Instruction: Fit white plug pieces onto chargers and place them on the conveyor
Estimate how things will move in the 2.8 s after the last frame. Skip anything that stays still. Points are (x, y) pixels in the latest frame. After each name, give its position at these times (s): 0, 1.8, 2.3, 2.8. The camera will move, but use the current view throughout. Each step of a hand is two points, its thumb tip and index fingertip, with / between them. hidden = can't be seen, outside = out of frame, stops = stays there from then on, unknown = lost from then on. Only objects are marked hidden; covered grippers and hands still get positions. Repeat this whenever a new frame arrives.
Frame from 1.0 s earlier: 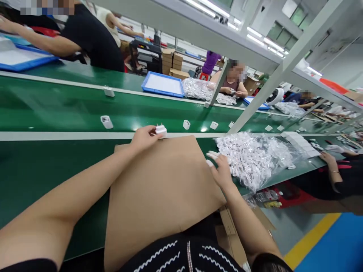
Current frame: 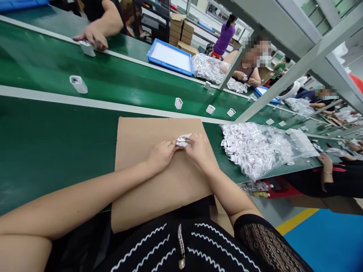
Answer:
white charger body: (181, 143) (72, 36) stops
white charger body: (78, 85) (25, 63) (83, 76) (125, 85)
white charger body: (179, 103) (179, 103) (179, 103) (138, 75)
left hand: (177, 148)/(178, 140) (55, 73)/(8, 52) unknown
right hand: (187, 145)/(184, 144) (226, 153)/(225, 149) (226, 150)/(227, 143) (218, 143)/(220, 140)

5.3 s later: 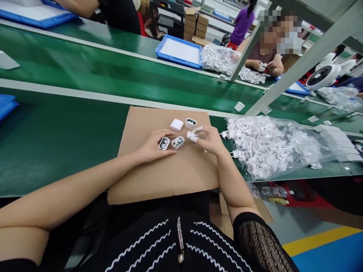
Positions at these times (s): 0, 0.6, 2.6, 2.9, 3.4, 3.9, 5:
white charger body: (178, 142) (177, 140) hidden (164, 114) (167, 141) hidden (15, 47)
white two-pin plug piece: hidden (181, 131) hidden (168, 111) (169, 139) hidden (3, 37)
white two-pin plug piece: hidden hidden (202, 151) (198, 145) (196, 147) (195, 149) (177, 148)
left hand: (176, 152)/(175, 136) (179, 149)/(179, 144) unknown

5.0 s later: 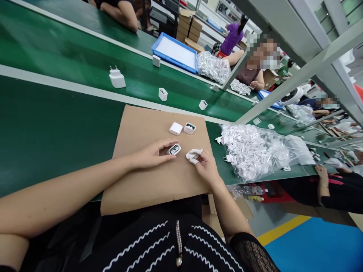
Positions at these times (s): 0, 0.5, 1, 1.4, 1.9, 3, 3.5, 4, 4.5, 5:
white charger body: (175, 150) (166, 149) (165, 150) (161, 149) (160, 148) (118, 68) stops
white charger body: (163, 94) (163, 94) (163, 94) (163, 94) (163, 94) hidden (124, 69) (146, 87) (160, 135) (168, 138)
white charger body: (203, 104) (203, 104) (203, 104) (203, 104) (203, 104) (203, 104) (203, 104) (163, 91) (179, 143) (173, 158)
white two-pin plug piece: (191, 156) (166, 146) (147, 147) (143, 144) (147, 143) (115, 58) stops
white two-pin plug piece: hidden hidden hidden hidden hidden hidden hidden hidden (226, 142) (188, 157)
left hand: (176, 157)/(180, 143) (173, 164)/(173, 138) (174, 156)/(171, 154) (174, 156)/(170, 155) (173, 156)/(170, 155) (114, 73)/(87, 59) (137, 70)/(124, 63) (160, 96)/(155, 91) (172, 145)/(169, 127) (176, 164)/(179, 146)
right hand: (192, 159)/(189, 152) (186, 148)/(183, 142) (183, 151)/(174, 147) (183, 151)/(173, 149) (183, 151)/(175, 154) (187, 135)/(194, 124) (189, 135)/(191, 128) (188, 137)/(197, 126) (226, 144)/(222, 140) (187, 156)/(187, 149)

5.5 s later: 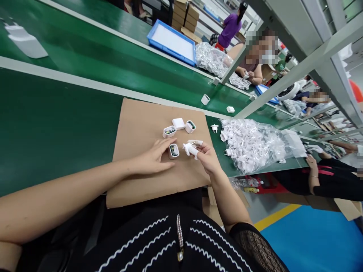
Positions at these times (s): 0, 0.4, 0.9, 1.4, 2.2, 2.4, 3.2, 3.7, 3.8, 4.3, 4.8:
white charger body: (174, 150) (171, 151) (166, 150) (166, 149) (154, 85) (146, 80) (121, 73) stops
white charger body: (205, 99) (205, 99) (205, 99) (205, 99) (205, 99) (205, 99) (191, 126) (181, 144) (180, 144) (176, 144) (189, 151)
white two-pin plug piece: (188, 148) (178, 150) (168, 148) (168, 147) (153, 80) (145, 75) (119, 66) stops
white two-pin plug piece: hidden hidden hidden hidden (213, 128) (213, 128) (210, 130) (185, 144) (182, 143) (180, 142) (184, 144)
left hand: (177, 164)/(178, 139) (178, 157)/(178, 149) (176, 155)/(173, 154) (176, 154)/(172, 154) (157, 93)/(151, 85) (152, 85)/(143, 81) unknown
right hand: (188, 149)/(187, 142) (189, 154)/(180, 148) (185, 152)/(174, 149) (183, 152)/(174, 154) (210, 132)/(211, 124) (211, 132)/(209, 124) (206, 128)/(207, 125) (193, 147)/(183, 142) (191, 147)/(181, 144) (188, 144)/(180, 145) (187, 145)/(182, 148)

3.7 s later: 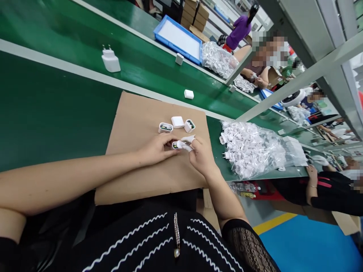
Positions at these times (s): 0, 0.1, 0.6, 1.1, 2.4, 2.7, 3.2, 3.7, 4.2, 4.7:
white charger body: (176, 144) (175, 145) (171, 144) (181, 151) (134, 49) stops
white charger body: (189, 94) (189, 94) (189, 94) (189, 94) (189, 94) (147, 74) (184, 149) (179, 153) (178, 152) (175, 152)
white two-pin plug piece: (181, 144) (178, 144) (176, 142) (181, 145) hidden (119, 46) (119, 46) (119, 46) (119, 46) hidden
white two-pin plug piece: hidden hidden hidden hidden (212, 132) (211, 139) (212, 144) (202, 152) (186, 151) (171, 149)
left hand: (181, 152)/(181, 142) (180, 150)/(179, 147) (180, 150)/(177, 148) (176, 152)/(180, 142) (144, 72)/(129, 49) (153, 81)/(145, 73) (185, 151)/(180, 143) (182, 159)/(182, 150) (182, 158)/(185, 149) (180, 156)/(178, 154)
right hand: (190, 148)/(181, 142) (189, 148)/(179, 144) (186, 144)/(177, 145) (185, 145)/(179, 148) (208, 136)/(206, 133) (200, 142)/(201, 132) (199, 143)/(204, 136) (197, 150)/(199, 143) (188, 156)/(188, 148) (186, 152)/(179, 152)

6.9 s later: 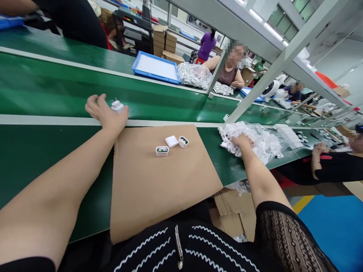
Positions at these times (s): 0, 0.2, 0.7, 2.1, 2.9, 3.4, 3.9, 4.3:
white charger body: (162, 151) (162, 151) (162, 151) (171, 160) (169, 161) (171, 158) (146, 121) hidden
white charger body: (118, 108) outside outside outside outside outside outside hidden
white two-pin plug piece: (116, 104) (110, 108) (110, 108) (110, 108) (110, 108) hidden hidden hidden
white two-pin plug piece: hidden hidden hidden (176, 159) (171, 158) (172, 155) (145, 117) hidden
left hand: (131, 105)/(107, 96) (146, 122)/(141, 113) (169, 157)/(164, 147) (176, 166)/(174, 158) (174, 164)/(172, 164) (175, 164)/(172, 164) (152, 125)/(145, 120) (151, 106)/(138, 102)

